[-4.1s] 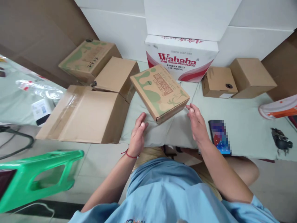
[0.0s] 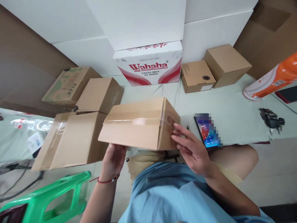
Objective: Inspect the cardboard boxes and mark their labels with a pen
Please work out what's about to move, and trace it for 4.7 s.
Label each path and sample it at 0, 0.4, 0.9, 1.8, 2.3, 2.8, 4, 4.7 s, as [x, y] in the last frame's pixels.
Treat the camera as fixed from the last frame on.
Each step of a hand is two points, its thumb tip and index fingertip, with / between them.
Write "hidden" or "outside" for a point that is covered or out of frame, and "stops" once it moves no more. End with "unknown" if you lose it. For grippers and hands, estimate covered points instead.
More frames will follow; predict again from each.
green-printed coconut cardboard box: [140, 125] [147, 123] [148, 119] [148, 121] [146, 112] [142, 133] [154, 134] [160, 136]
pen with clear barrel and black grip: [188, 130] [188, 130] [188, 130] [188, 130] [188, 130] [187, 133] [235, 125] [147, 77]
left hand: [112, 143]/[119, 138] [119, 130]/[121, 132] unknown
right hand: [181, 146]/[172, 138] [179, 135]/[176, 119] [186, 130]/[182, 119] [185, 126]/[183, 123] [185, 121]/[184, 131] [180, 137]/[182, 142] [220, 119]/[216, 122] [130, 97]/[131, 103]

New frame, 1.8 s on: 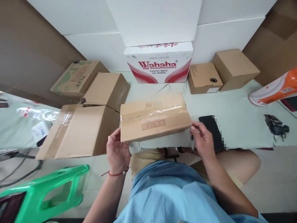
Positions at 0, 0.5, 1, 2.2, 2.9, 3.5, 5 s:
green-printed coconut cardboard box: [155, 118] [154, 109] [152, 128] [164, 130] [172, 132] [164, 131] [163, 134]
pen with clear barrel and black grip: [193, 132] [193, 132] [191, 133] [242, 128] [161, 73] [169, 79] [158, 90]
left hand: [113, 134]/[123, 129] [108, 139]/[121, 128] [131, 141]/[129, 133] [119, 135]/[132, 110] [153, 126]/[145, 102] [150, 128]/[144, 103] [151, 130]/[143, 103]
right hand: [191, 125]/[188, 123] [192, 121]/[189, 130] [185, 137]/[185, 142] [228, 121]/[223, 123] [146, 92]/[147, 98] [144, 98]/[148, 104] [131, 104]/[133, 108]

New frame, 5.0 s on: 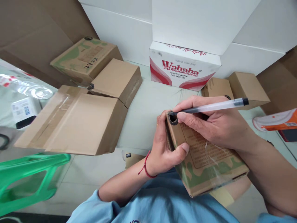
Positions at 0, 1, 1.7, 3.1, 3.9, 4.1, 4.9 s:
green-printed coconut cardboard box: [207, 155] [208, 149] [203, 151] [215, 129] [206, 98] [209, 96] [216, 97]
pen with clear barrel and black grip: [210, 107] [276, 91] [213, 124] hidden hidden hidden hidden
black smartphone: [249, 163] [249, 163] [249, 163] [258, 136] [244, 124] stops
left hand: [191, 147]/[177, 112] [190, 146]/[176, 113] [186, 142]/[177, 109] [203, 138]/[191, 97] [193, 128]/[211, 120] [193, 129]/[204, 118] [198, 130]/[202, 118]
right hand: [177, 115]/[173, 117] [219, 87]/[213, 89] [212, 129]/[205, 124] [234, 144]/[226, 123] [203, 132]/[238, 115] [194, 129]/[235, 114] [189, 125]/[231, 108]

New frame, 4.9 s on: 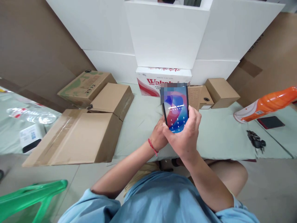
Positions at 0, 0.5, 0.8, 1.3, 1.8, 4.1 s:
green-printed coconut cardboard box: [186, 99] [167, 109] [162, 112] [165, 113] [177, 117] [222, 119]
small plain taped cardboard box: [86, 138] [86, 138] [86, 138] [86, 138] [86, 138] [163, 131]
black smartphone: [175, 108] [213, 130] [207, 135] [237, 133] [238, 144] [238, 144]
left hand: [178, 127]/[180, 117] [156, 133]/[148, 119] [153, 137]/[140, 121] [148, 134]/[133, 117] [158, 131]/[161, 119] [157, 164]/[159, 145]
right hand: [166, 122]/[188, 104] [202, 139]/[221, 132] [200, 142]/[213, 136] [228, 137]/[239, 136] [191, 136]/[184, 126] [174, 137]/[169, 140]

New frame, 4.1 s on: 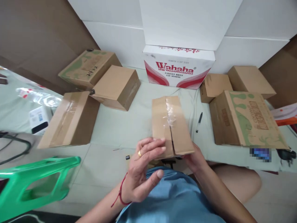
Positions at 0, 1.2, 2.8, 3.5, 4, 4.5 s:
small plain taped cardboard box: [172, 129] [170, 139] [172, 132] [187, 143] [170, 132] [178, 143]
left hand: [163, 173]/[167, 150] [155, 154]/[151, 127] [150, 124]/[165, 127] [166, 156]/[157, 127] [143, 134]/[151, 124] [169, 174]/[165, 146]
right hand: [183, 137]/[177, 138] [197, 154]/[191, 147] [211, 162]/[215, 136] [199, 160]/[195, 145] [192, 148]/[188, 142] [196, 121]/[197, 117]

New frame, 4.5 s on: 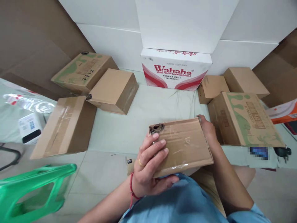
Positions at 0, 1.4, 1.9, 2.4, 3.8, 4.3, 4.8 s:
small plain taped cardboard box: [181, 147] hidden hidden [185, 146] hidden [185, 145] [186, 142]
pen with clear barrel and black grip: hidden [186, 118] [188, 116] [194, 112] [188, 130] [194, 128] [242, 107]
right hand: [195, 122]/[196, 118] [170, 125]/[170, 129] [172, 125]/[173, 130] [175, 117]/[176, 122] [173, 128]/[169, 134] [179, 126]/[178, 132] [225, 104]/[224, 100]

